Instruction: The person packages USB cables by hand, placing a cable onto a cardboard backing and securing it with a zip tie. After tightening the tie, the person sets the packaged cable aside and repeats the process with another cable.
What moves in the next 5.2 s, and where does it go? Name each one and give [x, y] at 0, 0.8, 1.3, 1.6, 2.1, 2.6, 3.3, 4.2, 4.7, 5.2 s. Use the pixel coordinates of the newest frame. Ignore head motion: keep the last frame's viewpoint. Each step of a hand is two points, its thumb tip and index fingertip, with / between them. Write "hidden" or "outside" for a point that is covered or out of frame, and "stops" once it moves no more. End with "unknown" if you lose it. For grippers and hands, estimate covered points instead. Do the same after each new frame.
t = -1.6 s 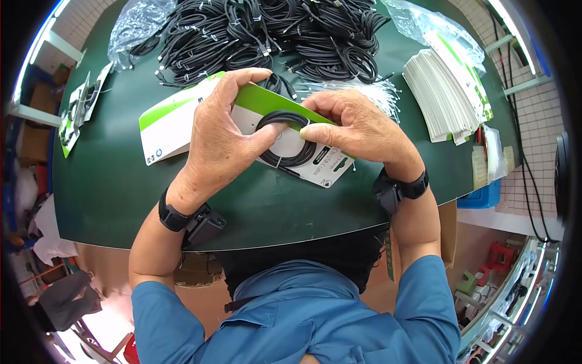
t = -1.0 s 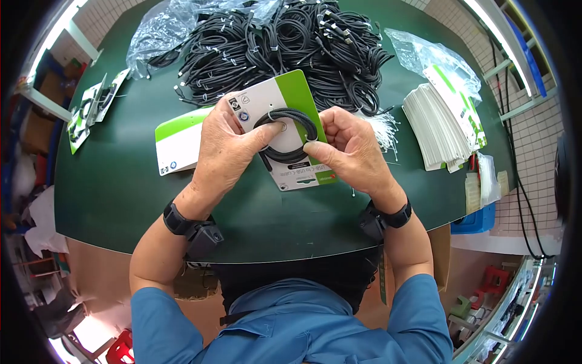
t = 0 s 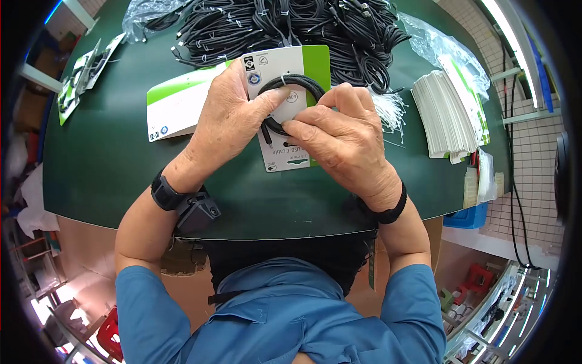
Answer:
green and white backing card: [288, 107] [293, 100] [280, 56] [288, 61] [306, 84] [307, 77] [285, 73] [285, 76] [312, 139] [297, 108]
coiled black USB cable: [289, 106] [297, 101] [282, 66] [292, 74] [323, 89] hidden hidden hidden hidden [296, 116]
white zip tie: hidden hidden [333, 116] [318, 114] [337, 88] [355, 72] [386, 124] [341, 127] [368, 139] [312, 35]
left hand: [282, 89]/[273, 77] [285, 91]/[279, 79] [260, 62]/[257, 41] [274, 72]/[268, 47] [293, 92]/[295, 72] [304, 106]/[302, 75] [292, 107]/[288, 93] [292, 112]/[291, 101] [318, 150]/[326, 139] [272, 70]/[288, 66]
right hand: [299, 140]/[293, 125] [339, 96]/[344, 81] [343, 125]/[350, 119] [329, 119]/[334, 115] [346, 93]/[347, 88] [359, 79]/[356, 81] [362, 123]/[386, 112] [324, 133]/[336, 120] [343, 162]/[350, 139] [337, 113]/[344, 104]

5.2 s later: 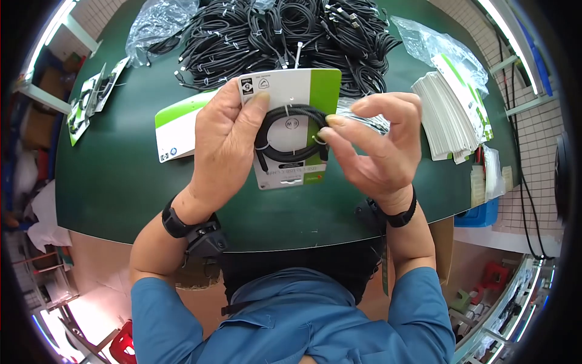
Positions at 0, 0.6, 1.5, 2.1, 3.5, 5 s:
green and white backing card: [291, 127] [302, 142] [295, 118] [296, 121] [306, 137] [307, 141]
coiled black USB cable: [290, 135] [301, 146] [303, 126] [301, 128] [305, 142] [305, 147]
white zip tie: [298, 56] [311, 125] [303, 147] [306, 142] [318, 123] [315, 126]
left hand: [265, 94]/[280, 88] [285, 111]/[297, 103] [280, 115]/[281, 82] [283, 115]/[285, 86] [298, 126]/[303, 102] [303, 135]/[306, 108]
right hand: [329, 128]/[331, 121] [311, 137]/[308, 136] [303, 166]/[311, 165] [297, 169]/[317, 164] [325, 137]/[323, 131] [326, 124]/[325, 117]

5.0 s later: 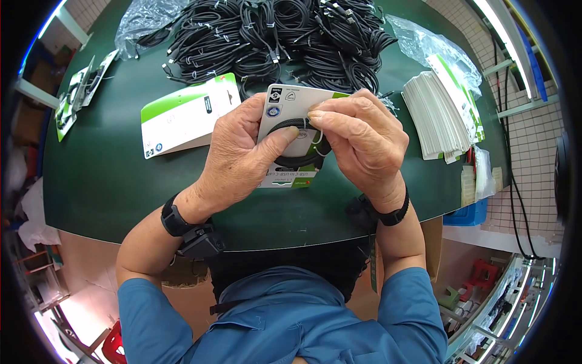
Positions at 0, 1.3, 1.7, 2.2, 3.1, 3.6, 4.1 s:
green and white backing card: [297, 138] [309, 150] [305, 146] [314, 152] [309, 153] [309, 156] [329, 174]
coiled black USB cable: [296, 144] [308, 161] [304, 159] [311, 160] [304, 161] [303, 162] hidden
white zip tie: [306, 123] [308, 149] [304, 141] [316, 145] [317, 147] [317, 150] [323, 157]
left hand: [293, 131]/[297, 104] [296, 148]/[291, 108] [291, 143]/[285, 104] [298, 152]/[299, 118] [299, 149]/[305, 120] [298, 149]/[302, 122] [313, 172]/[323, 158]
right hand: [318, 121]/[318, 113] [328, 129]/[316, 122] [324, 120]/[317, 117] [328, 114]/[322, 118] [320, 107]/[316, 112] [326, 109]/[327, 116] [322, 136]/[325, 136]

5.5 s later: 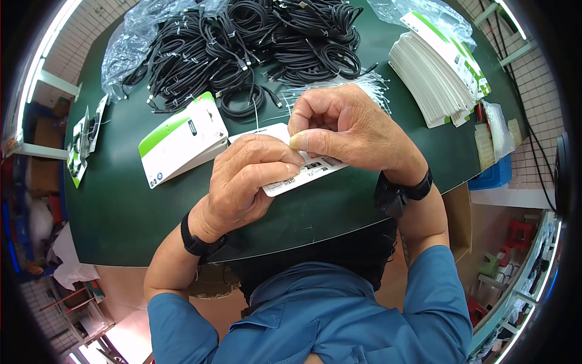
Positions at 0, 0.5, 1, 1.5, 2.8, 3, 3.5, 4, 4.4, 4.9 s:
green and white backing card: [296, 162] [296, 162] [292, 136] [279, 131] [285, 134] [291, 118] [292, 123] [297, 116] [297, 127] [281, 75]
coiled black USB cable: hidden hidden [281, 149] [281, 133] [284, 132] [289, 111] [288, 118] [306, 109] [308, 122] [299, 70]
white zip tie: [302, 155] [306, 149] [277, 126] [247, 115] [248, 115] [271, 88] [270, 92] [289, 91] [311, 111] [301, 56]
left hand: [295, 175]/[293, 169] [296, 176]/[300, 175] [271, 156]/[256, 145] [239, 123]/[220, 101] [250, 127]/[223, 88] [281, 155]/[271, 115] [288, 161]/[283, 141] [246, 139]/[231, 71] [246, 135]/[234, 76] [197, 104]/[206, 95]
right hand: [295, 144]/[300, 142] [291, 123]/[295, 125] [302, 76]/[295, 79] [268, 115]/[260, 99] [261, 120]/[255, 108] [277, 93]/[270, 84] [274, 96]/[270, 82] [304, 80]/[299, 53] [304, 89]/[293, 84] [341, 46]/[324, 48]

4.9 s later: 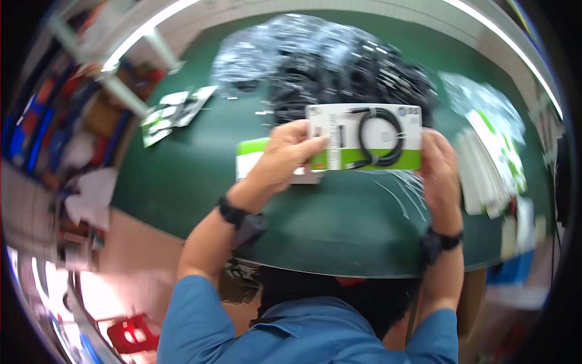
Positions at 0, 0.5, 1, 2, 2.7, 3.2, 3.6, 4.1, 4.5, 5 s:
green and white backing card: [364, 136] [208, 93] stops
coiled black USB cable: [380, 137] [204, 89] stops
coiled black USB cable: hidden hidden hidden [336, 89] [379, 163] [383, 183] [386, 173] [394, 157] [378, 143] [362, 148]
left hand: [323, 139]/[328, 135] [211, 102]/[217, 97] [314, 126]/[313, 117] [353, 87]/[347, 80] [373, 188]/[384, 173] [368, 216]/[385, 205] [367, 204]/[386, 189] [391, 208]/[382, 172] [388, 175]/[374, 170] [352, 139]/[358, 161]
right hand: [425, 136]/[414, 133] [413, 140]/[404, 139] [404, 146]/[397, 147] unknown

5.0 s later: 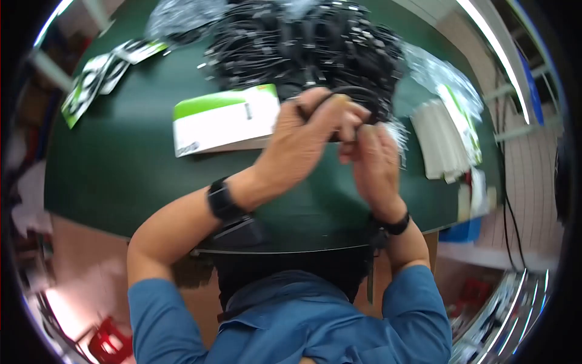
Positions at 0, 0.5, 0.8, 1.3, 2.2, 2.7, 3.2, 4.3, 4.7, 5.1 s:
coiled black USB cable: [346, 111] [342, 131] [337, 127] [334, 135] [351, 126] [361, 117] [354, 125] [372, 162] [365, 153] [360, 131]
left hand: [341, 99]/[346, 127] [335, 94]/[338, 113] [335, 89]/[335, 93] [337, 129]/[337, 116] [351, 127]/[355, 82] [355, 167]/[391, 131] [351, 161]/[379, 129] [356, 182]/[378, 181] [350, 184]/[374, 181] [314, 156]/[324, 129]
right hand: [365, 126]/[345, 123] [370, 126]/[347, 115] [357, 134]/[337, 131] [359, 133]/[350, 144] [367, 129]/[362, 147] [377, 120]/[361, 140] [364, 123]/[358, 104] [364, 188]/[366, 164] [374, 183]/[374, 168] [369, 161]/[373, 152]

